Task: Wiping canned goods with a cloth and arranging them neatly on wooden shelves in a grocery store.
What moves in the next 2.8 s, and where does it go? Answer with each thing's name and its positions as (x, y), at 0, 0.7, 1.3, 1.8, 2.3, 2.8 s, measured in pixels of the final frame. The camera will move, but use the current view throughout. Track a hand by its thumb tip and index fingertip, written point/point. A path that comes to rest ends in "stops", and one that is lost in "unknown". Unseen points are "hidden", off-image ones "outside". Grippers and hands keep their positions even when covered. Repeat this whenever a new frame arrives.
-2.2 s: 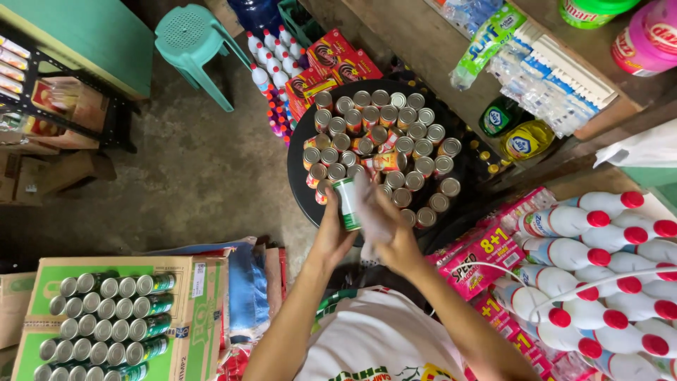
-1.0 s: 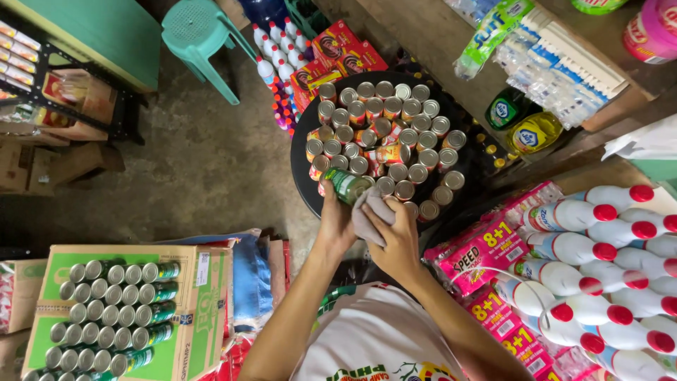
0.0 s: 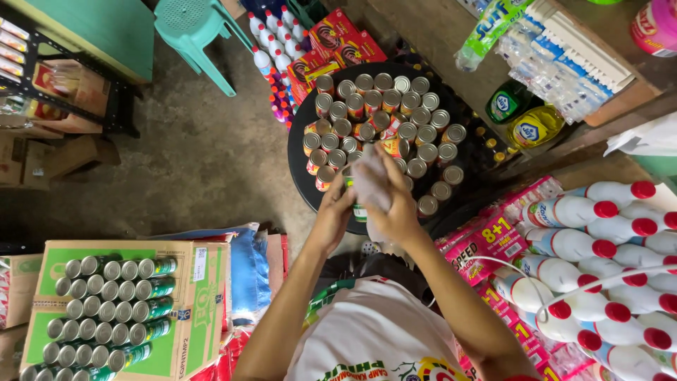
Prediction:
pale lilac wiping cloth: (370, 185) (363, 174) (351, 179) (342, 181) (316, 177) (365, 168)
green sardine can: (358, 199) (345, 192) (329, 183) (311, 171) (289, 164) (276, 167)
left hand: (354, 191)/(354, 166) (324, 175)/(351, 172) (305, 167)/(339, 162) (319, 189)/(310, 157) (282, 166)/(287, 150) (260, 163)/(276, 156)
right hand: (361, 201)/(356, 169) (358, 183)/(367, 149) (344, 187)/(352, 165) (336, 172)/(341, 150) (314, 161)/(315, 155) (346, 184)/(360, 159)

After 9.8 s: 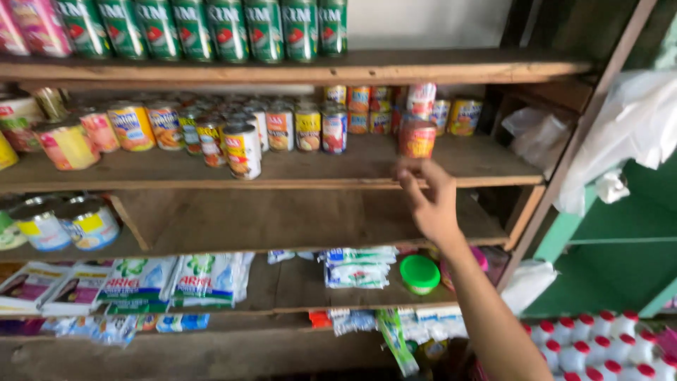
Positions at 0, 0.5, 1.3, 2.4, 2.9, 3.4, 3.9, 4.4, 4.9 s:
right hand: (403, 171)/(398, 169) (416, 336)/(409, 345) outside unknown

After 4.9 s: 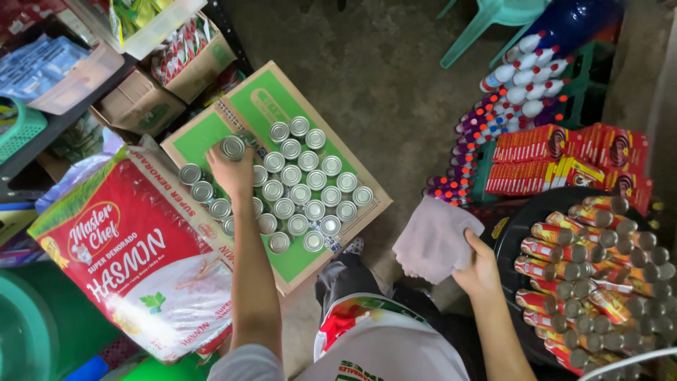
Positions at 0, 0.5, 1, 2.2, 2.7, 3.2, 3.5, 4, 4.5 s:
pale lilac wiping cloth: (434, 238) (453, 239) (557, 307) outside outside outside outside outside outside
green sardine can: (236, 148) (440, 230) (559, 307) outside outside outside outside (613, 367) (627, 376)
left hand: (251, 147)/(225, 145) (426, 224)/(435, 207) (546, 290)/(550, 271) outside (606, 372)/outside (571, 362)/(596, 371) (568, 353)/(574, 348) (576, 337)/(588, 346) (589, 341)/(621, 366)
right hand: (467, 230)/(449, 218) (429, 260)/(458, 239) (544, 310)/(552, 282) outside outside outside outside/(611, 378) outside outside

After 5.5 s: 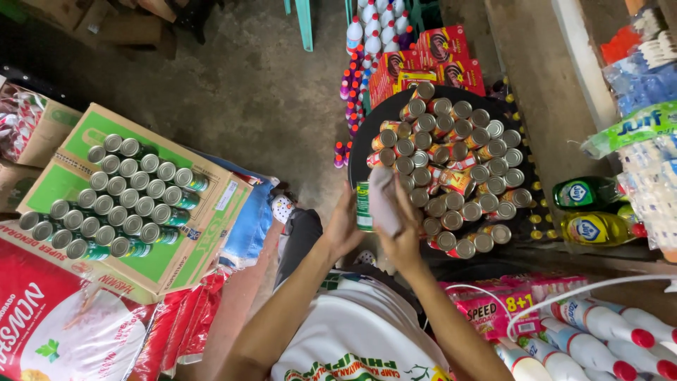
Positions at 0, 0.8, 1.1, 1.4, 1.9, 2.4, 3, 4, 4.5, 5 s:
pale lilac wiping cloth: (384, 201) (396, 232) (408, 222) (416, 213) (423, 203) (398, 213) (386, 232) (393, 214) (390, 221) (394, 239)
green sardine can: (365, 205) (378, 208) (381, 207) (389, 210) (391, 196) (376, 190) (376, 190) hidden hidden (382, 203)
left hand: (351, 183)/(382, 183) (385, 220)/(385, 188) (388, 229)/(384, 190) (394, 233)/(394, 193) (399, 217)/(398, 190) (363, 186)/(400, 187) (357, 187)/(393, 187) (381, 194)/(402, 192) (377, 190)/(407, 198) (368, 186)/(386, 184)
right hand: (380, 214)/(383, 193) (386, 248)/(391, 226) (403, 236)/(406, 209) (409, 230)/(409, 207) (421, 211)/(425, 192) (393, 236)/(395, 207) (388, 249)/(390, 217) (392, 232)/(387, 209) (391, 238)/(386, 214) (404, 218)/(401, 209)

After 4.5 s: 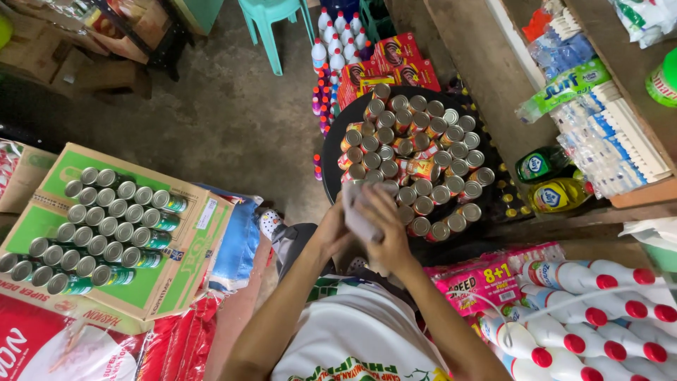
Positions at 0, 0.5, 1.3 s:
pale lilac wiping cloth: (360, 214) (372, 236) (403, 210)
green sardine can: hidden (353, 202) (368, 194)
left hand: (344, 188)/(374, 192) (337, 188)/(354, 184) (353, 180)/(364, 169)
right hand: (363, 230)/(354, 207) (377, 214)/(374, 207) (397, 186)/(395, 182)

